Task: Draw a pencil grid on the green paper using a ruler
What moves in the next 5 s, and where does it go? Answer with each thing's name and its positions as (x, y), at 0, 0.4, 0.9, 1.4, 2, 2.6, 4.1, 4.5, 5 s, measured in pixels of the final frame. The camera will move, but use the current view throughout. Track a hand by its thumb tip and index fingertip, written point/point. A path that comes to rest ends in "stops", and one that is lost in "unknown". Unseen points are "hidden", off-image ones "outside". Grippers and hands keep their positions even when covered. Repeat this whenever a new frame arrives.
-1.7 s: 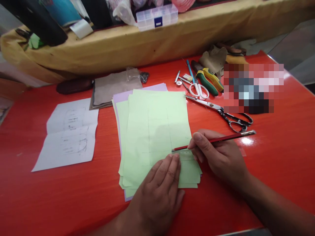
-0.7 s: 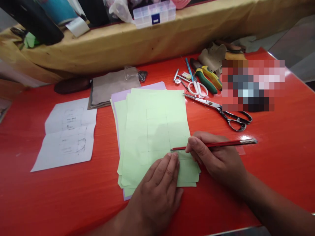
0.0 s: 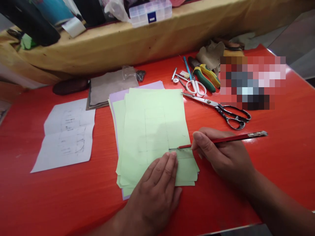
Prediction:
red pencil: (222, 140) (224, 139) (225, 139) (225, 139) (226, 139) (226, 139) (237, 138) (253, 132) (248, 131)
clear plastic ruler: (194, 152) (195, 152) (195, 153) (195, 153) (196, 153) (196, 153) (199, 152) (203, 153) (202, 154)
right hand: (194, 133)/(195, 152) (196, 130)/(197, 151) (197, 130)/(198, 151) (197, 131)/(197, 151) (195, 131)/(197, 151) (196, 132)/(198, 152) (205, 127)/(201, 149) (227, 115)/(215, 138) (228, 113)/(212, 134)

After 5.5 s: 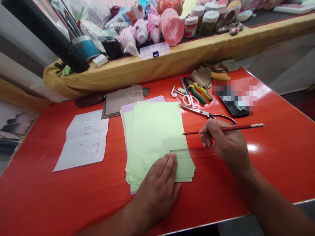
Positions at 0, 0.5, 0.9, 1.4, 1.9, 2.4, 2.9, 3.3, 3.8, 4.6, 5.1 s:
red pencil: (223, 129) (225, 129) (225, 130) (224, 131) (210, 133) (209, 138) (202, 148) (191, 162) (191, 158) (188, 154) (213, 179)
clear plastic ruler: (196, 152) (198, 152) (199, 152) (199, 152) (195, 152) (188, 153) (194, 156) (199, 153) (199, 153) (186, 160) (184, 159)
left hand: (177, 180)/(178, 159) (178, 180)/(178, 160) (177, 180)/(178, 159) (178, 179)/(179, 160) (178, 179)/(179, 159) (178, 179)/(179, 160) (178, 182)/(181, 166) stops
right hand: (208, 118)/(202, 134) (208, 118)/(202, 134) (208, 119)/(202, 135) (206, 121)/(201, 136) (193, 126)/(193, 142) (190, 137)/(188, 143) (192, 154)/(202, 172) (194, 164)/(187, 160) (199, 163)/(186, 153) (192, 160)/(181, 151) (194, 162)/(185, 161)

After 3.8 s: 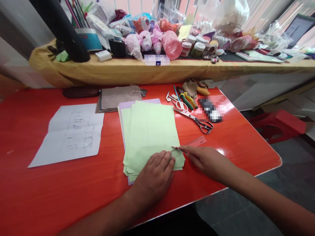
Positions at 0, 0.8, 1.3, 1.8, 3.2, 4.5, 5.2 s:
red pencil: (183, 151) (181, 146) (202, 159) (190, 157) (196, 142) stops
clear plastic ruler: (190, 146) (180, 151) (178, 151) stops
right hand: (189, 154)/(178, 147) (185, 150)/(176, 145) (189, 148)/(181, 150) (187, 148)/(183, 145) (182, 139)/(180, 149) (182, 139)/(181, 148) (182, 135)/(176, 138)

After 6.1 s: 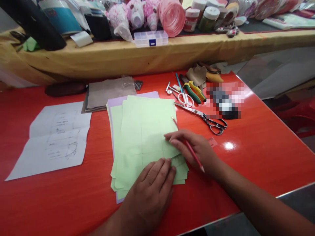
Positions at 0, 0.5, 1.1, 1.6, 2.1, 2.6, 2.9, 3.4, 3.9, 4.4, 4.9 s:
red pencil: (189, 146) (211, 138) (171, 198) (171, 166) (208, 142) (207, 135) (207, 137) (212, 160) (219, 168) (216, 167) (216, 167)
clear plastic ruler: (180, 159) (189, 155) (196, 157) (196, 157) (196, 157) (190, 156) (190, 159) (189, 173) stops
left hand: (168, 186)/(176, 169) (175, 184)/(174, 167) (167, 193)/(170, 185) (149, 161)/(147, 166) (163, 176)/(168, 172) (175, 185)/(176, 166) (173, 184)/(176, 171) (175, 191)/(179, 183) (173, 188)/(178, 182) stops
right hand: (171, 143)/(170, 144) (193, 134)/(179, 140) (164, 219)/(184, 215) (190, 163)/(179, 165) (207, 137)/(196, 143) (202, 130)/(193, 134) (207, 131)/(195, 135) (206, 149)/(199, 164) (201, 158)/(198, 174) (199, 157)/(196, 174) (198, 157)/(196, 173)

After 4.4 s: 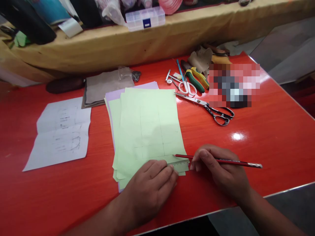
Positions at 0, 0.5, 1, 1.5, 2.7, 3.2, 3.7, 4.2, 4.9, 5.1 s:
red pencil: (218, 161) (218, 160) (217, 159) (217, 160) (221, 149) (224, 129) (215, 133) (213, 133) stops
clear plastic ruler: (186, 166) (186, 165) (186, 165) (187, 165) (192, 156) (193, 147) (191, 145) stops
left hand: (173, 179)/(178, 174) (173, 179)/(179, 173) (173, 179)/(179, 173) (172, 179)/(178, 174) (170, 172)/(174, 159) (174, 174)/(173, 156) (175, 172)/(174, 153) stops
right hand: (199, 150)/(196, 167) (199, 149)/(196, 166) (198, 148)/(196, 166) (198, 149)/(196, 166) (209, 136)/(202, 152) (210, 116)/(205, 133) (203, 121)/(197, 137) (200, 123)/(194, 138) (197, 122)/(193, 137) (197, 121)/(192, 137)

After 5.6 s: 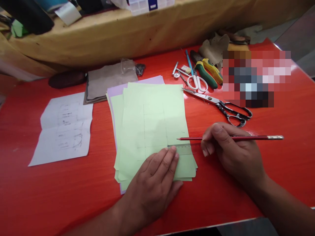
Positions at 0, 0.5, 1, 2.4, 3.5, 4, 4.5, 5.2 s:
right hand: (211, 123)/(204, 141) (212, 123)/(204, 141) (213, 125)/(205, 142) (205, 129)/(202, 148) (205, 129)/(202, 148) (204, 129)/(202, 149) stops

